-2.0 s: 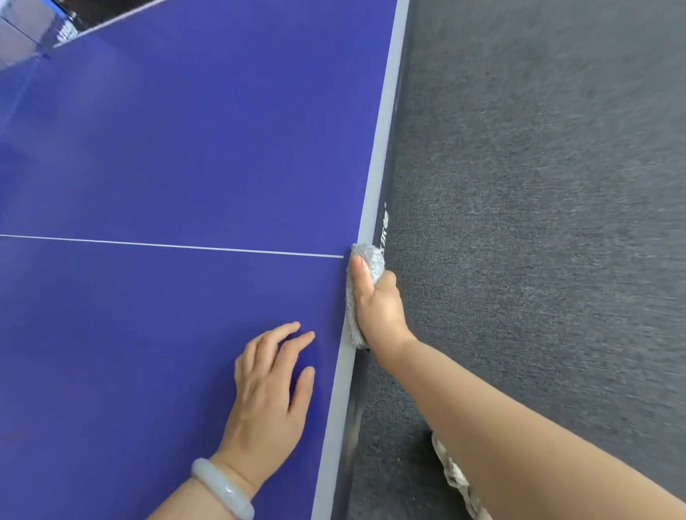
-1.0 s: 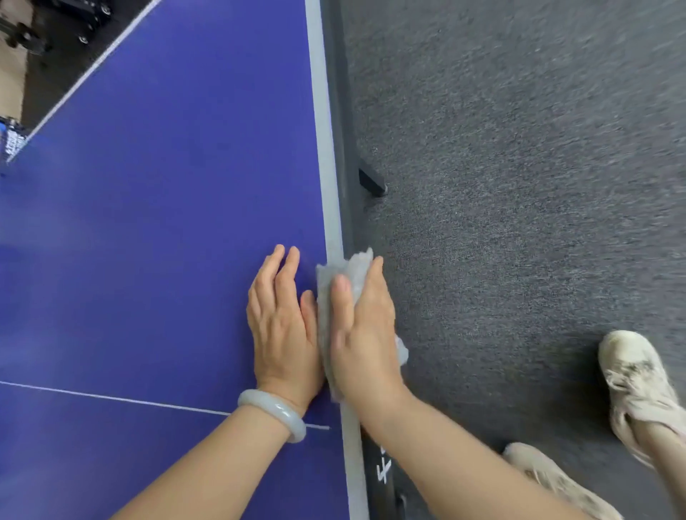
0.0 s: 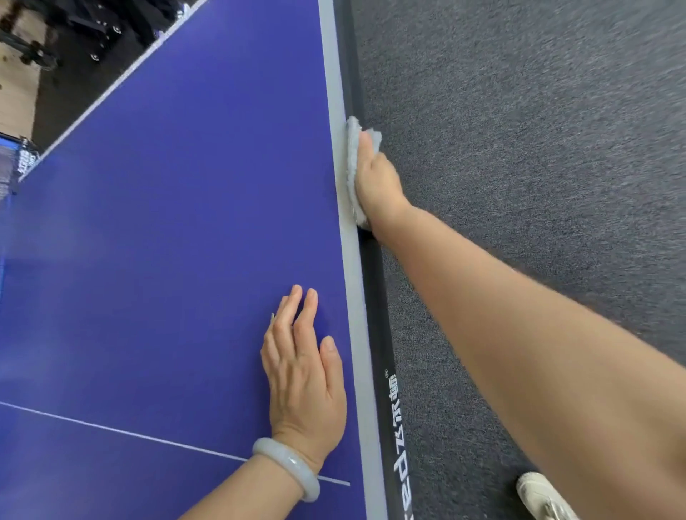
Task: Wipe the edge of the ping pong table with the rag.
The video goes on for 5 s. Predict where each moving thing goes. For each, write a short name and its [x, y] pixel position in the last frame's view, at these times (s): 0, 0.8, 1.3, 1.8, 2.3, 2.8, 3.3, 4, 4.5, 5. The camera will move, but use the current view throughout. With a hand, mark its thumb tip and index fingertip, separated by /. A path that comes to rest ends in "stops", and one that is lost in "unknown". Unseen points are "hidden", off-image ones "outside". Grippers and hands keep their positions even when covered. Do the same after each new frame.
gray rag: [358, 166] [381, 321] [387, 367] [362, 240] [352, 184] [341, 100] [332, 27] outside outside outside
left hand: [322, 337]/[313, 295] [323, 336]/[313, 294] [313, 196]/[298, 168] [307, 143]/[300, 109] [303, 139]/[297, 107] [308, 136]/[298, 110] [311, 141]/[301, 121] [298, 40]/[287, 19] stops
right hand: [366, 137]/[364, 165] [382, 279]/[380, 276] [389, 322]/[363, 334] [358, 249]/[379, 210] [353, 187]/[369, 145] [342, 104]/[354, 71] [322, 19]/[347, 1] outside outside outside

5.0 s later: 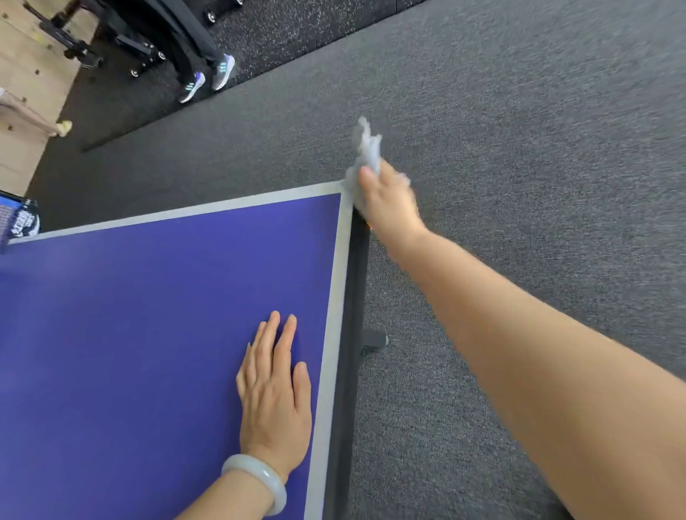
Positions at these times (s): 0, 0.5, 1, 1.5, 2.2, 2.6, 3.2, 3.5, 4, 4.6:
gray rag: [367, 162] [364, 167] [347, 249] [348, 237] [339, 330] [347, 285] [335, 405] [328, 475] [331, 465] [321, 514]
left hand: [294, 363]/[290, 318] [294, 362]/[291, 318] [296, 363]/[290, 319] [294, 363]/[289, 319] [291, 363]/[288, 319] [281, 363]/[287, 322] [275, 482]/[278, 438] outside outside outside
right hand: [364, 171]/[363, 162] [358, 181]/[366, 156] [363, 238]/[359, 215] [363, 234]/[366, 231] [332, 324]/[362, 299] [345, 273]/[359, 271] unknown

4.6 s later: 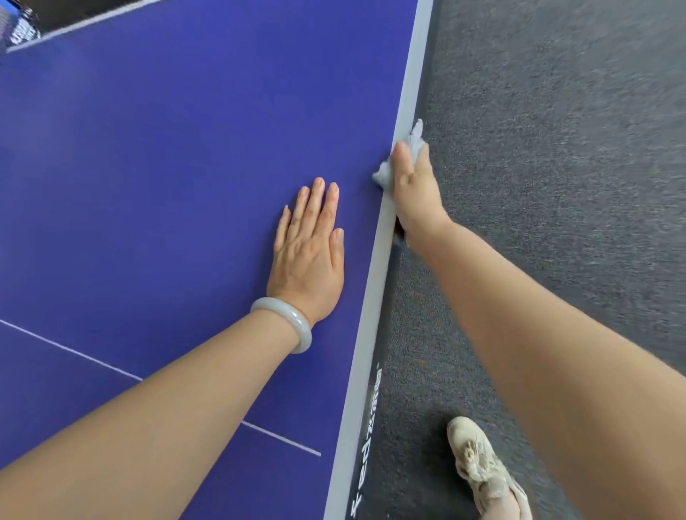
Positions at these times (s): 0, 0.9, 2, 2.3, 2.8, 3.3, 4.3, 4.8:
gray rag: [398, 161] [343, 507] [390, 194] [401, 137] outside outside outside outside
left hand: [332, 230]/[328, 186] [330, 225]/[327, 185] [378, 114]/[379, 73] [395, 45]/[394, 11] [384, 23]/[386, 1] [385, 23]/[383, 4] outside outside
right hand: [399, 146]/[419, 143] [332, 511]/[377, 441] [388, 179]/[409, 178] [392, 127]/[417, 115] outside outside outside outside

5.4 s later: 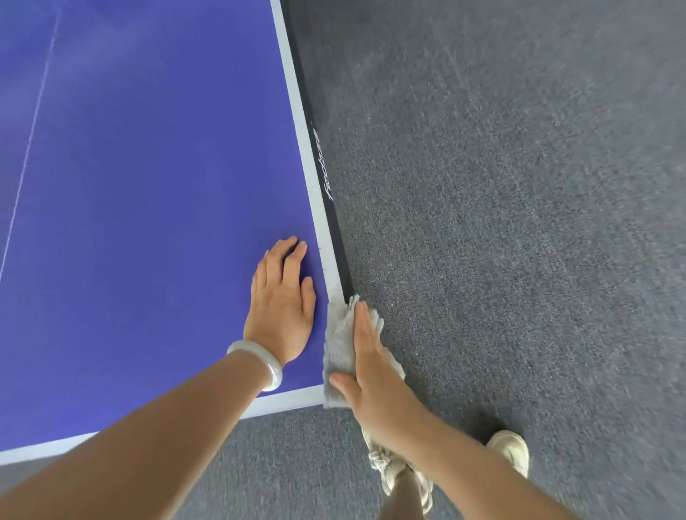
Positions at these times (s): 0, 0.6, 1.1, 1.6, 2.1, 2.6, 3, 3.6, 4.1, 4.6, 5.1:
gray rag: [347, 350] [339, 311] [335, 272] [352, 349] [341, 305] [336, 269] [321, 190] [320, 189] [310, 159] [314, 152] [305, 114]
left hand: [304, 277]/[299, 250] [307, 276]/[300, 251] [304, 276]/[300, 249] [305, 277]/[300, 250] [304, 276]/[299, 251] [305, 282]/[301, 250] [305, 269]/[303, 247] [269, 93]/[259, 72] stops
right hand: [328, 365]/[360, 295] [325, 323]/[349, 271] [320, 274]/[339, 243] [340, 377]/[361, 313] [328, 309]/[347, 271] [320, 270]/[330, 252] [298, 177]/[305, 186] [323, 177]/[326, 163] [310, 157]/[318, 138] [313, 150]/[316, 125] [307, 109]/[311, 91]

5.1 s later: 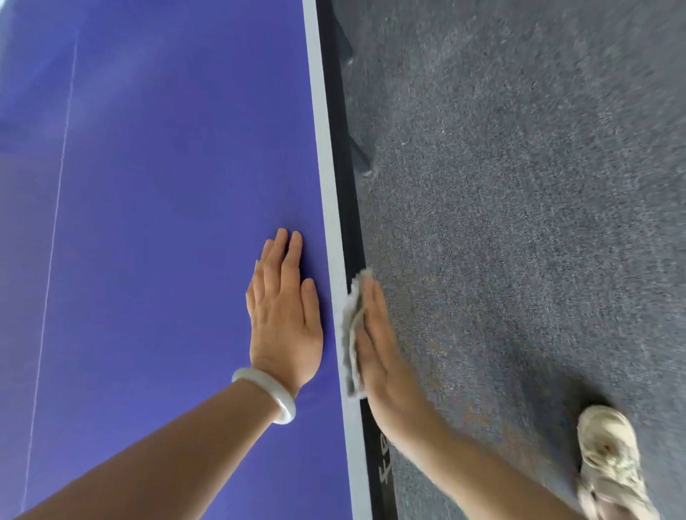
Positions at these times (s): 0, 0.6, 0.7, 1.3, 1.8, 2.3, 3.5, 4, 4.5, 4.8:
gray rag: [354, 332] [350, 313] [349, 316] [340, 197] [338, 196] [323, 46] [324, 77] [317, 6] [315, 1] outside
left hand: [300, 281]/[291, 238] [302, 278]/[293, 237] [303, 280]/[293, 239] [305, 283]/[298, 246] [288, 102]/[284, 70] [289, 86]/[284, 61] [289, 90]/[285, 64] [291, 90]/[289, 75] outside outside
right hand: [357, 325]/[366, 278] [348, 293]/[360, 253] [346, 289]/[357, 255] [325, 181]/[328, 185] [320, 183]/[324, 182] [308, 33]/[316, 30] [303, 64]/[334, 54] outside/[317, 18] outside outside

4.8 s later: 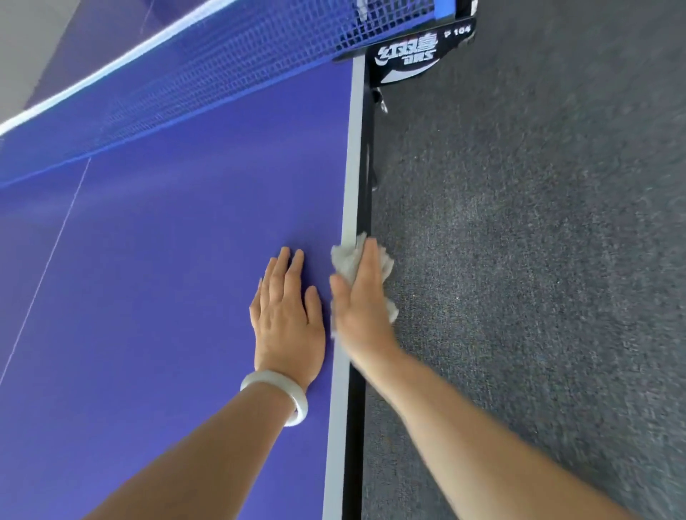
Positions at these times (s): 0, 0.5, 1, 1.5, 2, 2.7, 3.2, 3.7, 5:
gray rag: [355, 277] [352, 290] [358, 267] [353, 265] [367, 148] [352, 126] [351, 110] [355, 95] [357, 164]
left hand: [304, 289]/[293, 253] [303, 288]/[295, 253] [305, 289]/[295, 257] [312, 194]/[309, 171] [318, 173]/[314, 150] stops
right hand: [333, 272]/[365, 236] [337, 280]/[358, 251] [339, 250]/[346, 254] [339, 240]/[356, 258] [380, 121]/[389, 126] [348, 125]/[373, 91] [347, 104]/[371, 70] [353, 84]/[366, 90] [347, 146]/[365, 146]

